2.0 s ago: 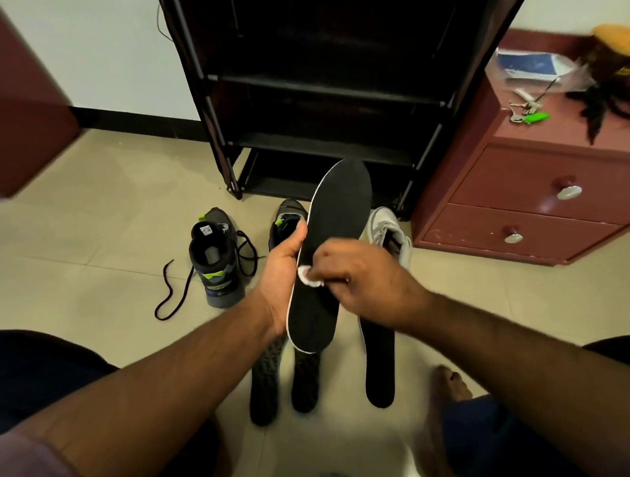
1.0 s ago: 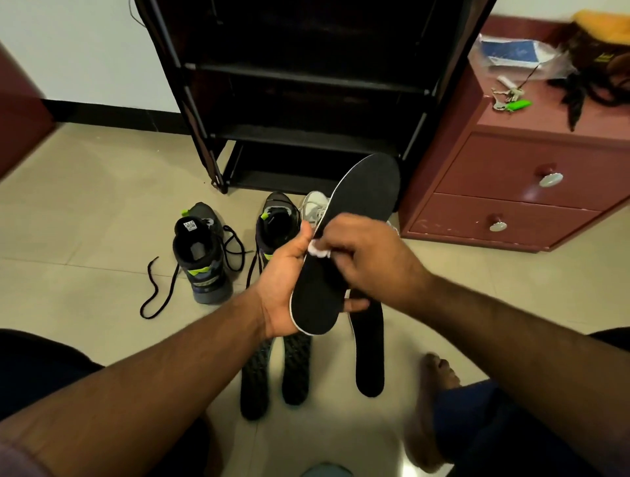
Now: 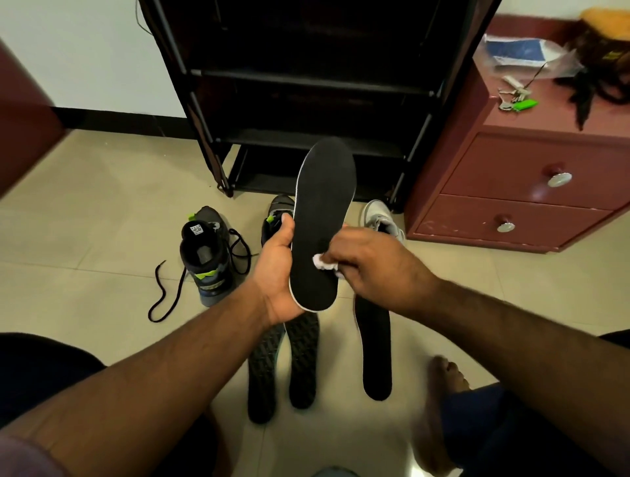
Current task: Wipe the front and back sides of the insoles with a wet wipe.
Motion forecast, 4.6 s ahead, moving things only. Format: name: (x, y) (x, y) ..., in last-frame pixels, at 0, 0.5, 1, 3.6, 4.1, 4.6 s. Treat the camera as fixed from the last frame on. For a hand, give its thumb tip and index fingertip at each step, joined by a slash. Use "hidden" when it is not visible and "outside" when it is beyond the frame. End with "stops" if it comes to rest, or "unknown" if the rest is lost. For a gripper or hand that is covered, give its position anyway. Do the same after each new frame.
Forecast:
black and white insole: (321, 226) (328, 231) (329, 226) hidden (321, 259) (321, 255)
white wet wipe: (324, 263) (320, 270) (307, 311) hidden (317, 259) (285, 313)
left hand: (289, 215)/(341, 232) (297, 217)/(346, 234) (302, 216)/(342, 235) unknown
right hand: (339, 268)/(327, 265) (343, 275)/(327, 276) (333, 304)/(317, 307) unknown

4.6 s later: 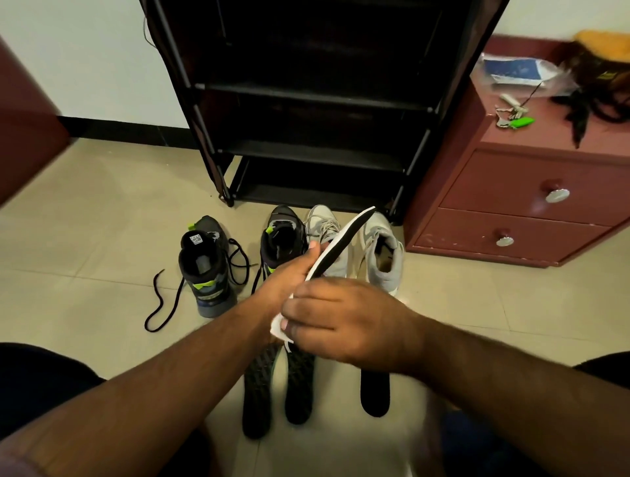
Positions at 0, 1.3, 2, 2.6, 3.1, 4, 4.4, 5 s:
black and white insole: (318, 269) (319, 267) (307, 258) (320, 263) (320, 269) (326, 281) (299, 258) (325, 262)
white wet wipe: (281, 329) (331, 236) (310, 285) (358, 224) (372, 205) (389, 192) (355, 241) (379, 215)
left hand: (329, 243)/(333, 270) (322, 238)/(334, 264) (304, 211)/(336, 254) (327, 268)/(342, 234) (333, 257)/(346, 251) (345, 277)/(347, 256) (318, 237)/(306, 219) (330, 267)/(326, 267)
right hand: (299, 319)/(290, 314) (347, 238)/(334, 236) (325, 283)/(307, 275) (378, 220)/(353, 207) (377, 206)/(367, 187) (391, 197)/(387, 179) (355, 241)/(350, 222) (386, 219)/(376, 204)

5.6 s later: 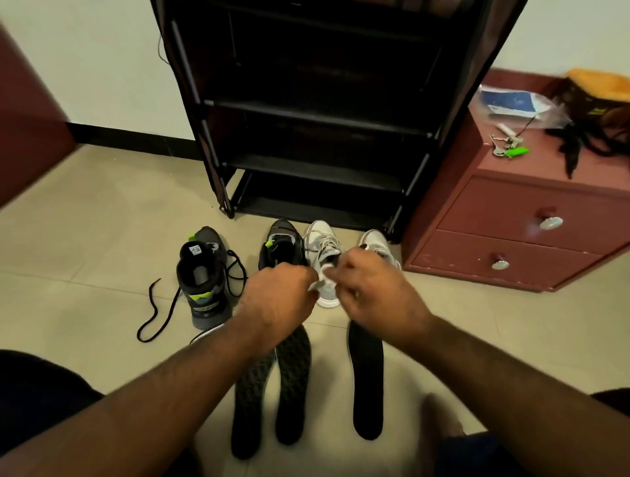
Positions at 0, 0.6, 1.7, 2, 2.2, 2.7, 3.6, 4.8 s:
black and white insole: (316, 285) (321, 285) (320, 260) (324, 262) (317, 270) (307, 277) (302, 300) (341, 386)
white wet wipe: (327, 272) (333, 272) (373, 242) (356, 255) (353, 261) (310, 279) (334, 266) (348, 267)
left hand: (319, 282)/(316, 281) (326, 288)/(326, 277) (313, 265)/(310, 265) (324, 269)/(325, 260) (318, 271)/(305, 212) (327, 277)/(301, 194) (336, 277)/(317, 216) (323, 285)/(327, 276)
right hand: (335, 281)/(324, 273) (353, 290)/(338, 273) (373, 240)/(364, 226) (357, 255)/(346, 249) (356, 259)/(343, 253) (319, 280)/(301, 264) (343, 267)/(325, 255) (342, 276)/(331, 264)

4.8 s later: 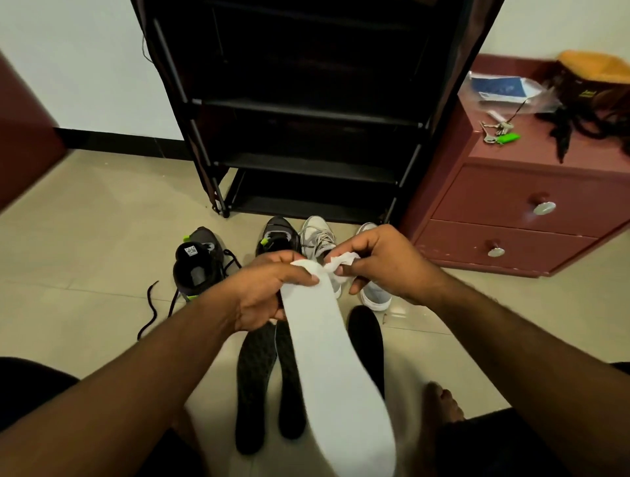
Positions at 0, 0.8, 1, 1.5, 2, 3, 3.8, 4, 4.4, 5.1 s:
black and white insole: (338, 379) (327, 253) (317, 247) (289, 225) (278, 233) (317, 244) (330, 241) (330, 250) (322, 248) (333, 257)
white wet wipe: (341, 261) (314, 279) (304, 298) (319, 296) (298, 306) (313, 292) (321, 288) (338, 277) (348, 266) (330, 270)
left hand: (317, 280)/(321, 271) (306, 239)/(352, 254) (293, 239)/(343, 256) (274, 223)/(320, 227) (261, 226)/(315, 232) (310, 249)/(346, 260) (308, 246)/(351, 253) (309, 249)/(344, 259) (300, 242)/(323, 253) (310, 263)/(331, 267)
right hand: (336, 270)/(324, 259) (321, 279)/(302, 269) (313, 294)/(289, 287) (324, 287)/(304, 283) (313, 306)/(296, 296) (317, 284)/(304, 278) (333, 290)/(319, 286) (356, 271)/(335, 271) (366, 260)/(341, 257) (354, 267)/(329, 265)

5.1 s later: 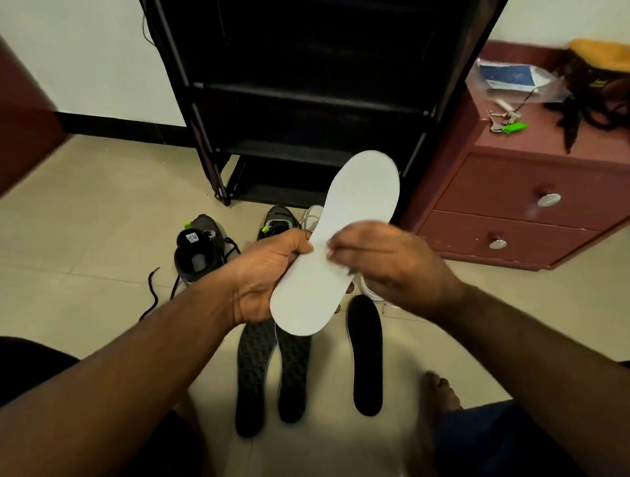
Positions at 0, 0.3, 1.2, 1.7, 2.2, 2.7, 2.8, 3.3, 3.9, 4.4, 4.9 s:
black and white insole: (336, 243) (336, 250) (326, 265) (315, 249) (331, 264) (339, 287) (333, 281) (322, 261) (332, 278) (324, 315) (324, 315)
white wet wipe: (333, 256) (295, 306) (310, 287) (298, 325) (316, 290) (335, 251) (324, 281) (338, 319) (364, 243) (346, 261) (298, 346)
left hand: (313, 249)/(334, 253) (312, 258)/(330, 259) (314, 226)/(362, 258) (292, 219)/(346, 242) (306, 233)/(363, 257) (325, 244)/(374, 274) (315, 240)/(366, 263) (300, 227)/(355, 246) (328, 247)/(362, 258) (327, 254)/(359, 265) (304, 233)/(354, 260)
right hand: (357, 253)/(332, 251) (325, 309)/(299, 308) (319, 297)/(307, 272) (308, 319)/(289, 314) (325, 296)/(311, 288) (339, 249)/(321, 239) (327, 278)/(308, 269) (335, 319)/(316, 308) (361, 249)/(350, 236) (349, 262)/(335, 249) (315, 343)/(294, 345)

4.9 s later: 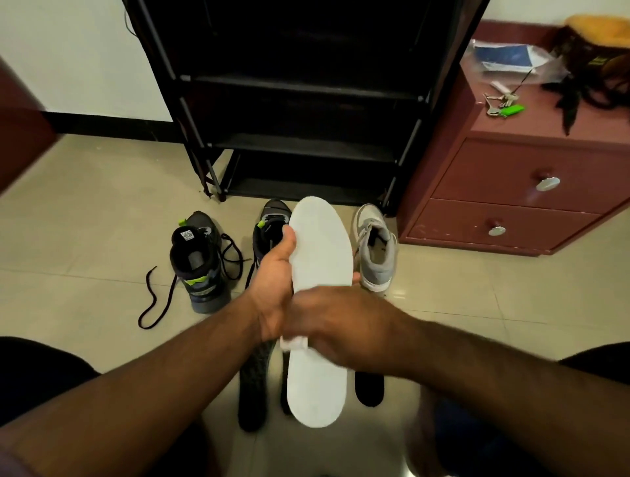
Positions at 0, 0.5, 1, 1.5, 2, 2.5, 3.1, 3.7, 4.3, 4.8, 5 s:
black and white insole: (320, 310) (314, 309) (311, 327) (311, 332) (312, 317) (308, 318) (317, 343) (315, 343) (305, 318) (306, 340) (307, 303)
white wet wipe: (293, 342) (298, 325) (299, 295) (318, 234) (312, 258) (297, 299) (318, 264) (329, 242) (320, 277) (340, 227) (332, 231)
left hand: (296, 227)/(349, 253) (286, 221)/(345, 246) (306, 228)/(356, 259) (321, 225)/(371, 263) (304, 220)/(365, 254) (288, 213)/(352, 239) (305, 223)/(366, 255) (304, 229)/(362, 264) (272, 207)/(320, 218) (328, 244)/(342, 233) (287, 201)/(301, 193)
right hand: (310, 339)/(289, 341) (310, 322)/(288, 318) (312, 300)/(296, 295) (328, 241)/(315, 230) (326, 265)/(310, 252) (313, 302)/(292, 289) (329, 266)/(313, 251) (337, 255)/(326, 230) (325, 273)/(306, 268) (345, 226)/(331, 219) (339, 229)/(323, 222)

